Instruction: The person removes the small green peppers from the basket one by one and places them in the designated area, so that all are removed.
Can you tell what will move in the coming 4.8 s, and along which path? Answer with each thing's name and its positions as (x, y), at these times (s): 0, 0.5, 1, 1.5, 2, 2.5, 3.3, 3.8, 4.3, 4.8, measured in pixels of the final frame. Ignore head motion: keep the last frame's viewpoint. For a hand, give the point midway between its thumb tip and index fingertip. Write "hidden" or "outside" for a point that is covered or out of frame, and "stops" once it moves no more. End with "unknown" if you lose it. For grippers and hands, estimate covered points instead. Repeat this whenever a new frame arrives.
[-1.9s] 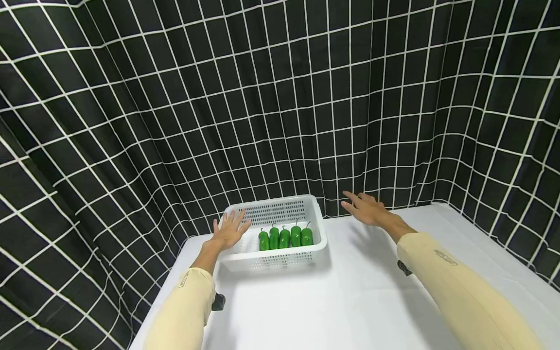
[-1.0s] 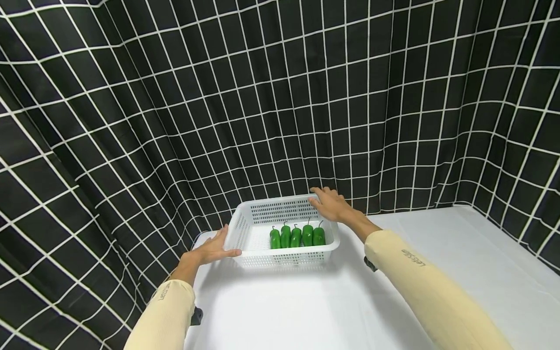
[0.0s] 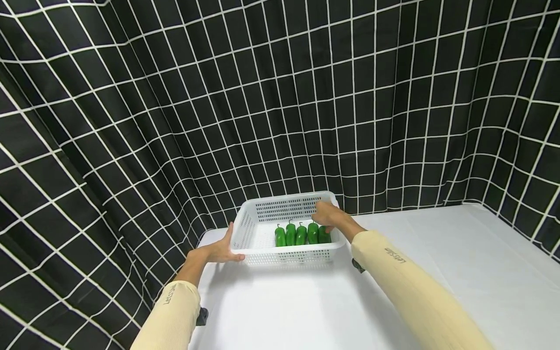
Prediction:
small green pepper: (325, 235) (325, 235) (318, 242) (318, 240) (318, 234) (318, 224) (338, 205) (352, 207) (357, 226) (355, 235)
right hand: (321, 217) (320, 225) (320, 236) (318, 236) (316, 226) (320, 220) (344, 194) (358, 195) (362, 216) (360, 226)

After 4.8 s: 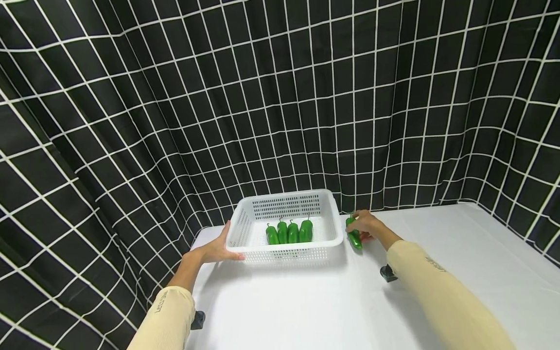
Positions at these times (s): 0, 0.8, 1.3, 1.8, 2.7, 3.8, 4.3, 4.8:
right hand: (357, 224) (356, 225) (359, 221) (355, 209) (339, 192) (316, 215) (311, 227) (308, 229)

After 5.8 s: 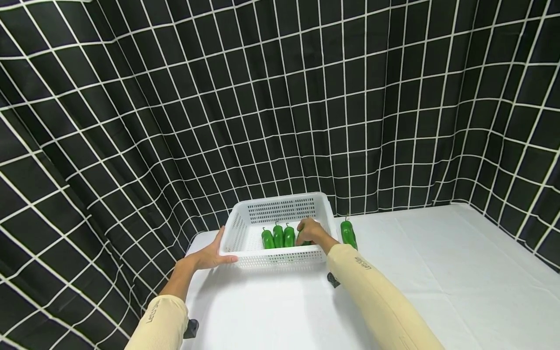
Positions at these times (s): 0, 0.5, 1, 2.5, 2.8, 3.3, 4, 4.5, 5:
small green pepper: (304, 235) (304, 233) (302, 224) (354, 215) (363, 232) (364, 235) stops
right hand: (304, 238) (306, 235) (305, 221) (364, 210) (373, 226) (374, 232) (372, 234) stops

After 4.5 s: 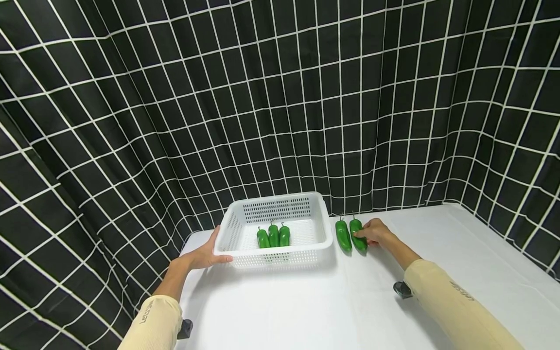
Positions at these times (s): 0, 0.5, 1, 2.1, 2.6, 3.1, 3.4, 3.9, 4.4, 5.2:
right hand: (366, 234) (366, 235) (366, 235) (360, 220) (335, 207) (307, 212) (298, 222) (292, 230) (286, 236) (289, 239)

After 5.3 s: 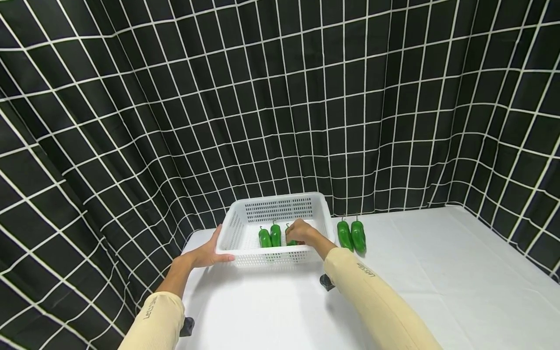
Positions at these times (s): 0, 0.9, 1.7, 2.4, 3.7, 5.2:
small green pepper: (292, 238) (292, 237) (291, 229) (301, 217) (366, 222) (372, 236)
right hand: (292, 239) (295, 240) (293, 225) (304, 214) (370, 217) (382, 231)

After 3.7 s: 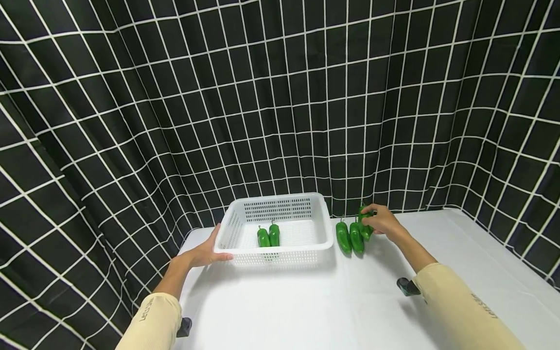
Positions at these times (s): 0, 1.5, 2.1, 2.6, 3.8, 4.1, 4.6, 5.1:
small green pepper: (365, 224) (371, 238) stops
right hand: (369, 219) (381, 232) (376, 221) (353, 209) (288, 224) (279, 231) (277, 238) (280, 237)

